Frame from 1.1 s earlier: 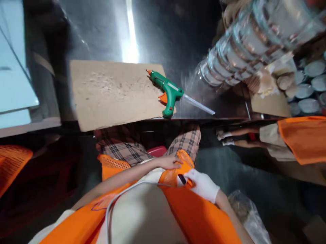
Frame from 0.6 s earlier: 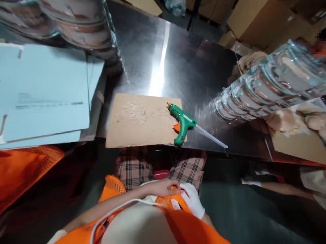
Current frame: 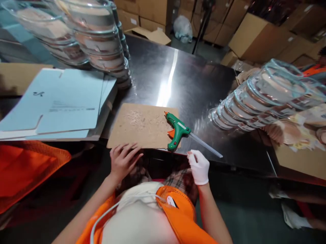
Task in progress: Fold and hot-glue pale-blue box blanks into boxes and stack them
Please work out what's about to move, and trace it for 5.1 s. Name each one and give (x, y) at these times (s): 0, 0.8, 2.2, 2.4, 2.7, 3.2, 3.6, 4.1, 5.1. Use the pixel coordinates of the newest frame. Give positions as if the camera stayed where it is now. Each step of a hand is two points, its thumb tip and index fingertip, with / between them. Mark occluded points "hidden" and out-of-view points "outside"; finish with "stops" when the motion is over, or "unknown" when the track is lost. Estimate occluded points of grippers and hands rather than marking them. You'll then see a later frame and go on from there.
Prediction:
green hot glue gun: (177, 127) (192, 132) (191, 137) stops
pale-blue folding box: (57, 100) (57, 100) (69, 101) (70, 104) (73, 108) (102, 134) (136, 164) (133, 177) (158, 158)
left hand: (138, 152)/(141, 146) (155, 152)/(158, 152) (56, 96)/(41, 92) unknown
right hand: (187, 152)/(184, 153) (192, 147)/(200, 139) unknown

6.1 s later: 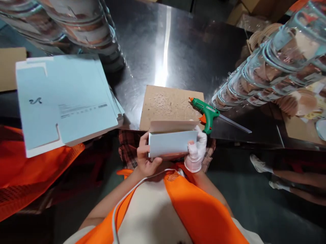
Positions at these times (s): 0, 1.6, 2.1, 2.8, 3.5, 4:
green hot glue gun: (206, 110) hidden (194, 138) (215, 116) (209, 116) (209, 116)
pale-blue folding box: (172, 141) (171, 137) (169, 139) (167, 139) (173, 140) (167, 145)

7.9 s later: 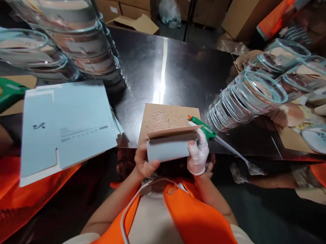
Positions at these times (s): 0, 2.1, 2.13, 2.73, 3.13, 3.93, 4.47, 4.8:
green hot glue gun: (204, 129) (204, 143) (206, 143) (198, 125) stops
pale-blue folding box: (172, 146) (171, 150) (171, 150) (170, 153) (167, 160) (165, 145) (192, 84) (194, 84)
pale-blue folding box: (67, 127) (67, 127) (67, 127) (67, 127) (67, 127) (67, 127) (67, 127) (100, 137)
left hand: (157, 161)/(152, 142) (166, 152)/(162, 145) (165, 152)/(162, 145) (163, 152)/(159, 144) (157, 150)/(147, 134) (148, 123)/(146, 122) (138, 149)/(135, 131) unknown
right hand: (187, 141)/(189, 129) (196, 153)/(198, 155) (196, 153)/(198, 155) (194, 131)/(196, 128) (198, 152)/(180, 141) (171, 162)/(175, 140) (191, 94)/(191, 85) (191, 95)/(192, 85)

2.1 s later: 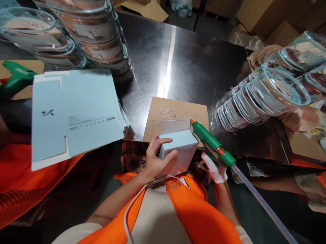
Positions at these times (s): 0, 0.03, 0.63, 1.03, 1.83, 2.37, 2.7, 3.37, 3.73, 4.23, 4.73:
green hot glue gun: (212, 143) (214, 143) (207, 124) stops
pale-blue folding box: (178, 148) (178, 148) (177, 151) (174, 158) (173, 142) (203, 80) (205, 80) (204, 83) stops
pale-blue folding box: (76, 114) (76, 114) (76, 114) (76, 114) (76, 114) (76, 114) (108, 127) (161, 150) (158, 163) (166, 146) (181, 158)
left hand: (174, 150)/(170, 142) (173, 149)/(169, 142) (171, 149)/(167, 141) (166, 147)/(155, 130) (158, 119)/(155, 118) (148, 145)/(146, 126) unknown
right hand: (203, 153)/(205, 155) (203, 153)/(205, 155) (203, 130)/(204, 127) (208, 152)/(188, 140) (178, 160)/(183, 138) (200, 91)/(201, 82) (200, 92)/(203, 81) unknown

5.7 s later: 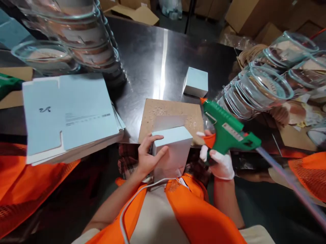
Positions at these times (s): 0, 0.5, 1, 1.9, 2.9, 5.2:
green hot glue gun: (228, 130) (186, 152) (206, 141) (202, 124) stops
pale-blue folding box: (172, 147) (173, 146) (170, 148) (172, 152) (165, 127) (179, 134)
left hand: (165, 147)/(161, 140) (170, 150)/(166, 143) (164, 151)/(160, 144) (160, 152)/(154, 138) (133, 135)/(130, 130) unknown
right hand: (207, 148)/(202, 144) (179, 159)/(181, 160) (197, 151)/(197, 152) (190, 133)/(184, 129) (197, 149)/(195, 146) (196, 138)/(191, 130)

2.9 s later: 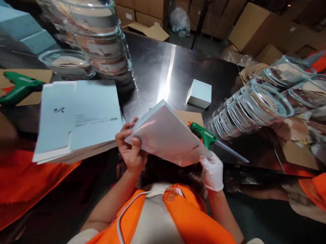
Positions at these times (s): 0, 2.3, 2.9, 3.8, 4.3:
green hot glue gun: (203, 134) (203, 134) (206, 140) (189, 163) (208, 152)
pale-blue folding box: (167, 136) (181, 144) (179, 142) (176, 151) (174, 152)
right hand: (197, 159)/(196, 157) (197, 149)/(193, 140) (201, 146)/(206, 148) (184, 167)/(186, 170) (198, 159)/(201, 161)

